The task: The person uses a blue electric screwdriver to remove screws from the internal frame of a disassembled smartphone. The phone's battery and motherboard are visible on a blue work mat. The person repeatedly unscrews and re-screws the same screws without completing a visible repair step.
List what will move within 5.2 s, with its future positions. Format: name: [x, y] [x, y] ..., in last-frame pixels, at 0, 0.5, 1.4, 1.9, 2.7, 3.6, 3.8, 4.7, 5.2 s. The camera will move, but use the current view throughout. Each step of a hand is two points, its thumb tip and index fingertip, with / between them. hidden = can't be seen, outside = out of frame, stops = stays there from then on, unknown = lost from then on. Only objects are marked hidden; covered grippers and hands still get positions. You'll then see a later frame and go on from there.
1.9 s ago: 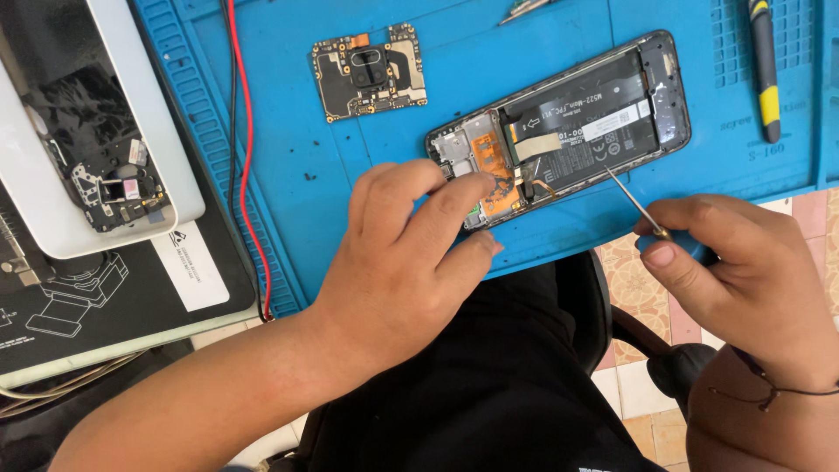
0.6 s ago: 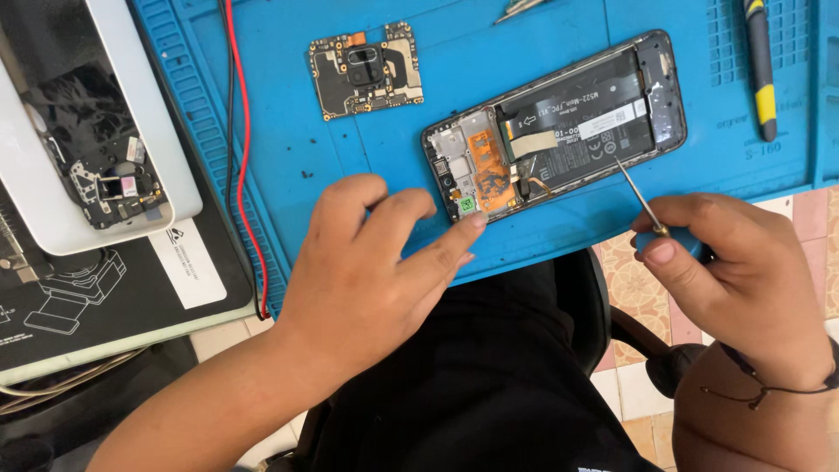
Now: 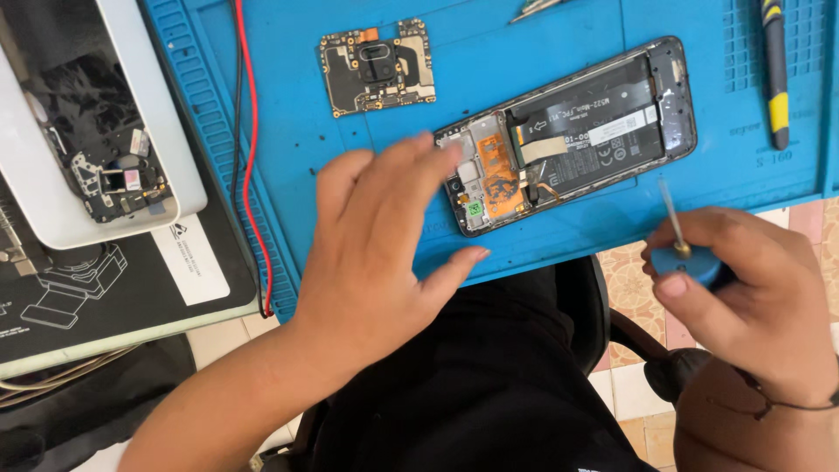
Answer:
blue electric screwdriver: [690, 265] [694, 295] [694, 188] [700, 184] [699, 183] [694, 188] [703, 188] [705, 189] [712, 188]
disassembled smartphone frame with battery: [566, 136] [552, 142] [547, 108] [554, 100] [561, 95] [576, 92] [582, 92] [601, 95] [610, 91]
left hand: [472, 258]/[447, 157] [469, 248]/[413, 114] [476, 222]/[388, 58] [479, 216]/[395, 47] [485, 209]/[402, 38] [497, 210]/[419, 32] [501, 211]/[425, 35] [513, 214]/[438, 40] [519, 211]/[445, 37]
right hand: [658, 274]/[663, 242] [661, 325]/[661, 254] [714, 197]/[677, 135] [724, 199]/[679, 135] [727, 199]/[685, 134] [715, 216]/[685, 146] [718, 217]/[690, 143] [723, 224]/[700, 147] [728, 226]/[709, 148]

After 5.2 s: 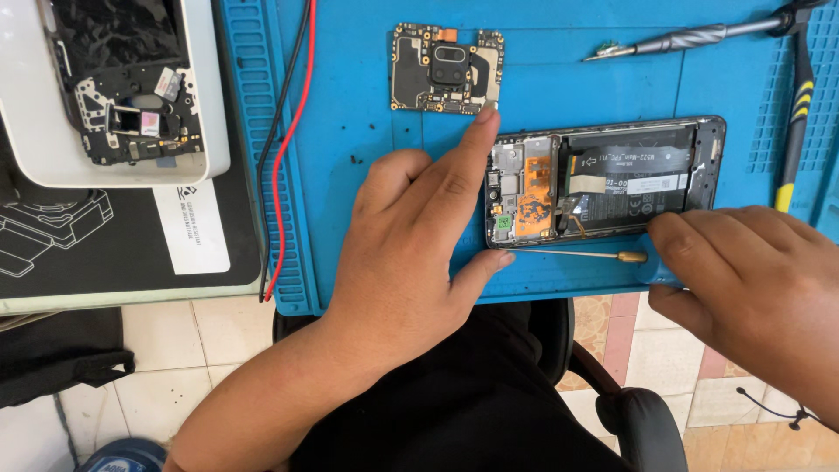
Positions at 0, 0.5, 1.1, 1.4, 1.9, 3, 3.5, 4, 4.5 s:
blue electric screwdriver: [658, 265] [663, 263] [700, 275] [685, 355] [581, 335] [559, 323] [554, 319] [551, 320] [548, 318]
disassembled smartphone frame with battery: [603, 184] [607, 181] [617, 178] [627, 187] [592, 147] [567, 112] [564, 112] [569, 112] [581, 108]
left hand: [508, 260]/[486, 114] [509, 260]/[491, 112] [515, 264]/[496, 107] [524, 296]/[508, 115] [498, 276]/[462, 77] [485, 258]/[438, 40] [485, 258]/[438, 40] [484, 255]/[441, 38] [490, 252]/[444, 26]
right hand: [664, 298]/[662, 233] [670, 297]/[666, 231] [678, 294]/[681, 222] [658, 392]/[656, 308] [582, 362]/[559, 294] [560, 350]/[543, 282] [552, 347]/[530, 277] [548, 348]/[531, 282] [544, 349]/[524, 281]

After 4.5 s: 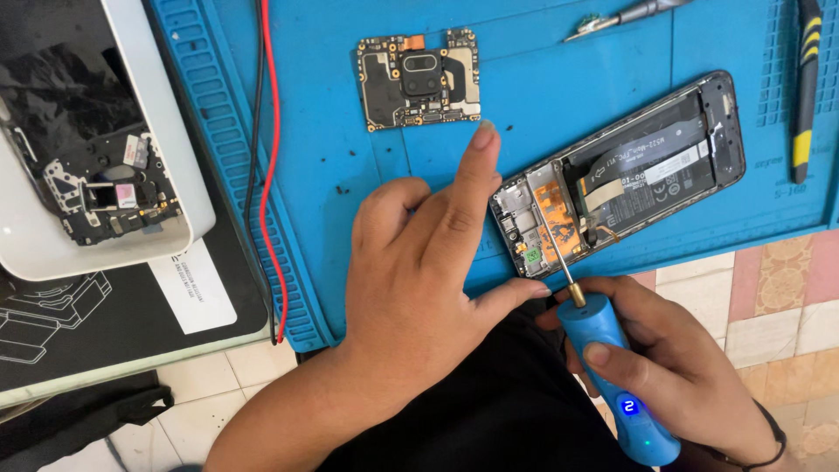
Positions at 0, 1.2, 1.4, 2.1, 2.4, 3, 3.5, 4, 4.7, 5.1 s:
disassembled smartphone frame with battery: [616, 176] [624, 173] [625, 173] [629, 172] [633, 170] [634, 168] [636, 169] [639, 166] [643, 162] [644, 161]
left hand: [542, 294]/[488, 134] [548, 297]/[487, 125] [547, 298]/[487, 129] [547, 300]/[485, 127] [552, 300]/[488, 125] [549, 301]/[493, 124] [548, 303]/[491, 122] [551, 302]/[477, 112] [553, 303]/[477, 107] [552, 302]/[490, 122]

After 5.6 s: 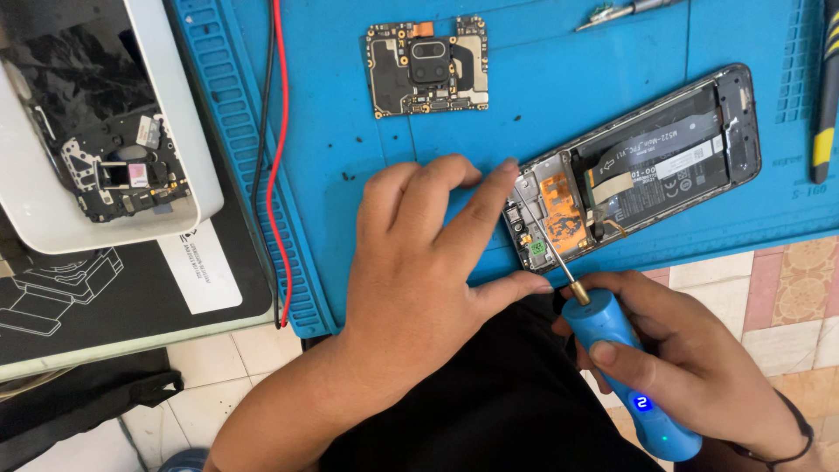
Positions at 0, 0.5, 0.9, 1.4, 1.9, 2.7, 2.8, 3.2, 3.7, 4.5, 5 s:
blue electric screwdriver: [600, 325] [596, 325] [595, 325] [585, 323] [601, 331] [634, 311] [630, 311] [618, 313] [608, 316] stops
disassembled smartphone frame with battery: [628, 169] [632, 169] [633, 171] [640, 173] [649, 171] stops
left hand: [534, 293]/[510, 175] [537, 293]/[498, 159] [537, 289]/[499, 174] [541, 292]/[502, 177] [543, 293]/[501, 174] [544, 291]/[498, 175] stops
right hand: [602, 355]/[572, 296] [592, 356]/[570, 292] [590, 353]/[567, 288] [576, 350]/[566, 292] [593, 362]/[579, 296] [625, 350]/[602, 277] [625, 349]/[603, 278] [611, 350]/[597, 276] [600, 352]/[594, 278] [592, 348]/[591, 277] [588, 347]/[589, 276]

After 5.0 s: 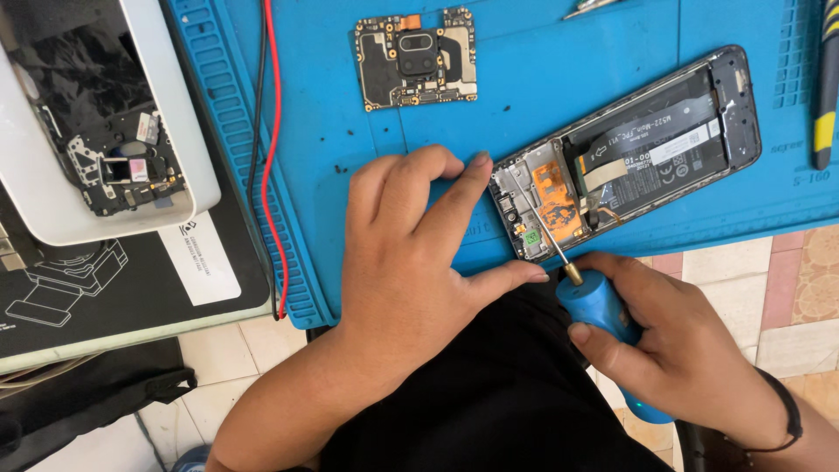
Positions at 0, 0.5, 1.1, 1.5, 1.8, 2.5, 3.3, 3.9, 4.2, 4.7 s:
blue electric screwdriver: [594, 303] [593, 303] [591, 305] [591, 305] [589, 304] [588, 307] [587, 306] [625, 347] [640, 359] [645, 354]
left hand: [530, 277]/[480, 166] [529, 279]/[479, 168] [528, 279]/[478, 167] [530, 279]/[480, 167] [533, 277]/[479, 167] [531, 278]/[482, 162] [538, 280]/[512, 164] [509, 336]/[484, 308] [484, 385]/[463, 365] [383, 283]/[344, 272]
right hand: [579, 335]/[580, 264] [578, 335]/[580, 265] [578, 337]/[579, 266] [575, 337]/[578, 263] [574, 335]/[580, 266] [574, 340]/[578, 266] [571, 336]/[577, 264] [612, 389]/[592, 310] [618, 390]/[620, 345] [615, 374]/[622, 332]

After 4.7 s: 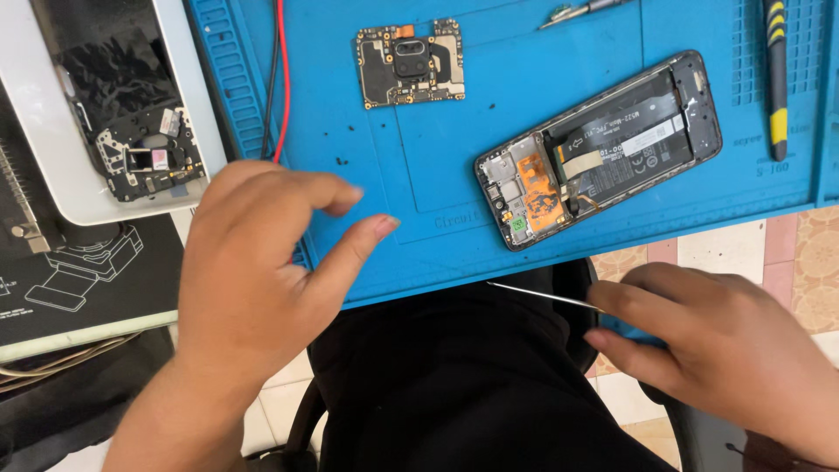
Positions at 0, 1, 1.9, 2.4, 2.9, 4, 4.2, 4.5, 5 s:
blue electric screwdriver: [627, 323] [583, 325] [605, 286] [681, 266] [746, 247] [756, 159] [763, 150] [767, 145] [779, 132]
disassembled smartphone frame with battery: [598, 151] [598, 151] [598, 151] [598, 151] [598, 151] [499, 188] stops
left hand: [380, 235]/[346, 224] [439, 304]/[428, 288] [471, 295]/[488, 276] [341, 185]/[348, 151] [443, 204]/[423, 115] [623, 317]/[641, 213] [621, 276]/[646, 153] [614, 215]/[638, 134] [604, 206]/[634, 139]
right hand: [600, 343]/[605, 303] [563, 350]/[555, 309] [578, 323]/[580, 278] [638, 274]/[657, 236] [689, 260]/[708, 205] [736, 205]/[715, 118] [748, 193]/[728, 111] [760, 185]/[735, 109] [773, 168]/[747, 91]

